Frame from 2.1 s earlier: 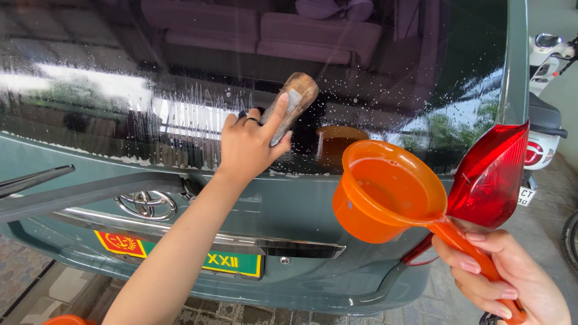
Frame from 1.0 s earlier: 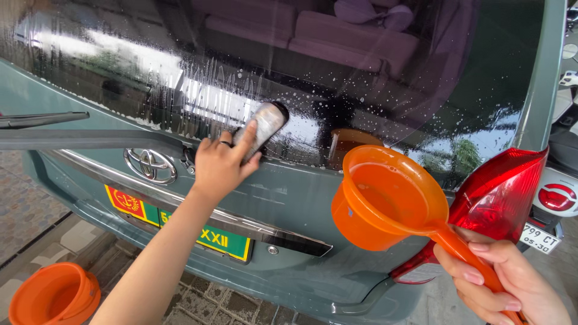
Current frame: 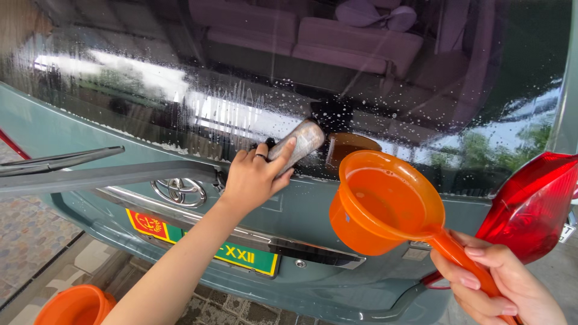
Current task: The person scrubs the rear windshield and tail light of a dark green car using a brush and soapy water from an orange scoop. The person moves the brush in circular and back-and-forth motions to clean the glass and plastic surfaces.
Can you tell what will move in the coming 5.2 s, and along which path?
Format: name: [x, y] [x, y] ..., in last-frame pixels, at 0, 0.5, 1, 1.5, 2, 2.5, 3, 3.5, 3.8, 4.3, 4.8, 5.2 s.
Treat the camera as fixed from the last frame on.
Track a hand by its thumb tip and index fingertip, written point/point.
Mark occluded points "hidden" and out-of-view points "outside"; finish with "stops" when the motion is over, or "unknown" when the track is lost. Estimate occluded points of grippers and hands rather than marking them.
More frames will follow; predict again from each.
wooden scrub brush: [294, 147] [268, 130] [291, 115] [268, 157] [259, 102] [272, 95] [244, 143] [243, 115] [261, 149] [235, 160] [217, 99] [230, 123]
orange plastic water scoop: [387, 203] [366, 207] [365, 207] [362, 207] [362, 208] [362, 207] [361, 205] [357, 203] [360, 205] [367, 208] [348, 207] [335, 203]
left hand: [290, 171]/[292, 139] [268, 158]/[260, 126] [272, 136]/[291, 109] [247, 163]/[270, 147] [232, 114]/[256, 88] [254, 100]/[268, 80] [225, 135]/[247, 125] [222, 133]/[241, 106] [237, 153]/[262, 135] [217, 143]/[233, 143] [199, 120]/[207, 90] [206, 136]/[229, 108]
right hand: [471, 245]/[434, 248] [441, 247]/[413, 259] [436, 246]/[422, 268] [432, 247]/[405, 260] [432, 248]/[400, 252] [431, 249]/[400, 250] [430, 246]/[404, 254] [430, 247]/[394, 245] [437, 256]/[403, 260] [442, 261]/[417, 268] [418, 250]/[382, 242] [405, 245]/[368, 239]

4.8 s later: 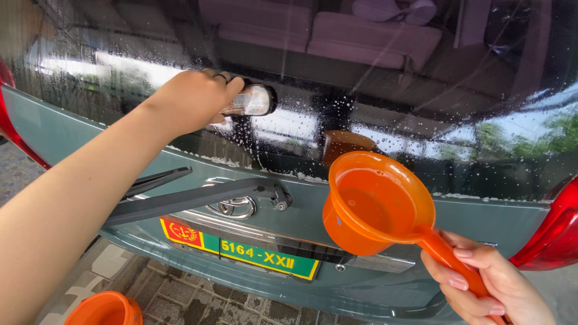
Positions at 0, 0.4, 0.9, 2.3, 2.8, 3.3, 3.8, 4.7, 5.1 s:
wooden scrub brush: [238, 100] [252, 124] [214, 151] [302, 131] [337, 127] [275, 234] [275, 300] outside outside
orange plastic water scoop: [378, 204] [365, 200] [355, 196] [368, 219] [384, 224] [370, 243] [350, 268] [291, 298] [286, 308]
left hand: [220, 122]/[228, 91] [229, 138]/[250, 109] [198, 140]/[219, 129] [273, 137]/[293, 113] [319, 168]/[320, 108] [260, 257]/[271, 215] [260, 319]/[280, 282] outside outside
right hand: [459, 246]/[416, 238] [445, 241]/[401, 236] [434, 239]/[394, 231] [433, 265]/[399, 252] [445, 273]/[413, 261] [428, 282]/[396, 277] [393, 315]/[368, 307] outside outside

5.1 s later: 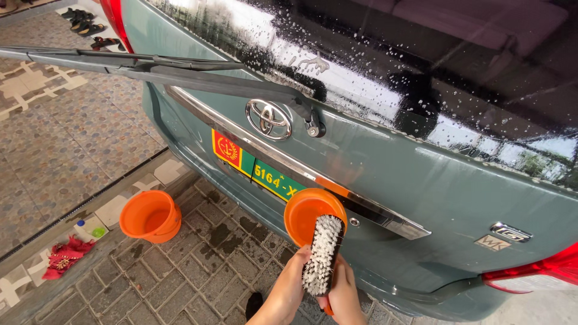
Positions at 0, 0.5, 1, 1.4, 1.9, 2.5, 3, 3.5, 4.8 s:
wooden scrub brush: [322, 255] [316, 246] [302, 242] [292, 242] [305, 273] outside outside [424, 312] outside
orange plastic water scoop: [314, 218] [300, 217] [303, 215] [300, 206] [323, 230] [373, 301] outside [424, 311] [470, 261]
left hand: [305, 252]/[325, 250] [301, 243]/[316, 245] [290, 232]/[302, 239] [284, 231]/[294, 240] [298, 254]/[302, 269] [333, 306]/[332, 304] outside [379, 314]/[383, 309] [420, 265]/[420, 255]
right hand: [334, 258]/[320, 250] [323, 261]/[320, 261] [300, 273]/[311, 266] [330, 257]/[318, 241] [331, 288]/[324, 267] outside outside [405, 310]/[436, 322] outside

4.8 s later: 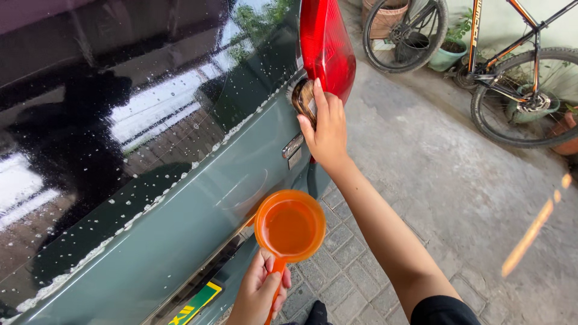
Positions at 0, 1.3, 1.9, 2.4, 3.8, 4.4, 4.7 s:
wooden scrub brush: [306, 104] outside [304, 26] outside [344, 15] [341, 95] [322, 81]
right hand: [301, 118]/[319, 82] [318, 3]/outside [302, 48]/outside outside [348, 16]/outside [336, 105]/[354, 81] [318, 95]/[335, 66]

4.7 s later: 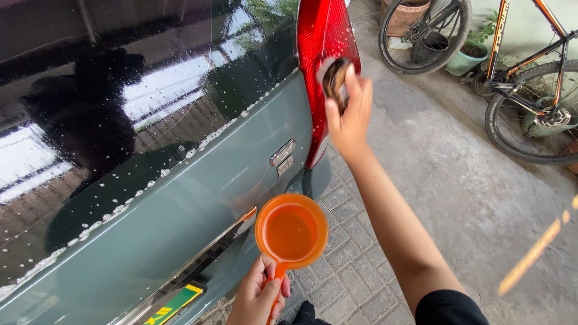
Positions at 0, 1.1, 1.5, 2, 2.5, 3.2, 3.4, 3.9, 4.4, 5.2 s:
wooden scrub brush: [336, 86] [343, 126] [364, 88] [367, 103] [350, 136] [357, 127] [347, 144] [360, 124] [346, 144] [311, 232]
orange plastic water scoop: [291, 231] [290, 232] [294, 231] [300, 227] [301, 227] [302, 223] [301, 222] [303, 223] [300, 224] [297, 235]
left hand: [279, 278]/[274, 277] [276, 277]/[272, 277] [280, 278]/[275, 275] [288, 275]/[282, 272] [291, 274]/[284, 270] [293, 271]/[285, 265] [292, 271]/[285, 265] [293, 268]/[285, 265] [290, 270]/[284, 267] [289, 282]/[284, 279]
right hand: [331, 100]/[351, 71] [334, 136]/[358, 116] [357, 101]/[379, 76] [363, 111]/[375, 94] [342, 144]/[363, 128] [353, 134]/[367, 118] [340, 153]/[357, 137] [350, 132]/[372, 116] [339, 151]/[356, 136] [320, 248]/[305, 221]

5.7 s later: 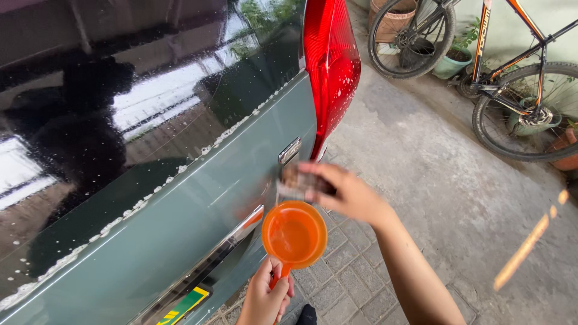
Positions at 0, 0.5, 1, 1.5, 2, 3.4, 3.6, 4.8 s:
wooden scrub brush: [305, 182] [306, 93] [283, 130] [292, 111] [308, 83] [245, 162] [269, 147] [305, 133]
orange plastic water scoop: [294, 235] [286, 242] [287, 242] [290, 241] [285, 238] [247, 273] [251, 272] [257, 273]
left hand: [286, 280]/[279, 278] [276, 291]/[270, 289] [277, 293]/[270, 288] [280, 292]/[274, 288] [279, 292]/[272, 288] outside outside outside
right hand: [313, 199]/[304, 169] [299, 109]/[321, 76] [278, 147]/[295, 111] [291, 131]/[304, 92] [304, 101]/[321, 65] [245, 179]/[251, 150] [266, 163]/[278, 135] [299, 146]/[319, 122]

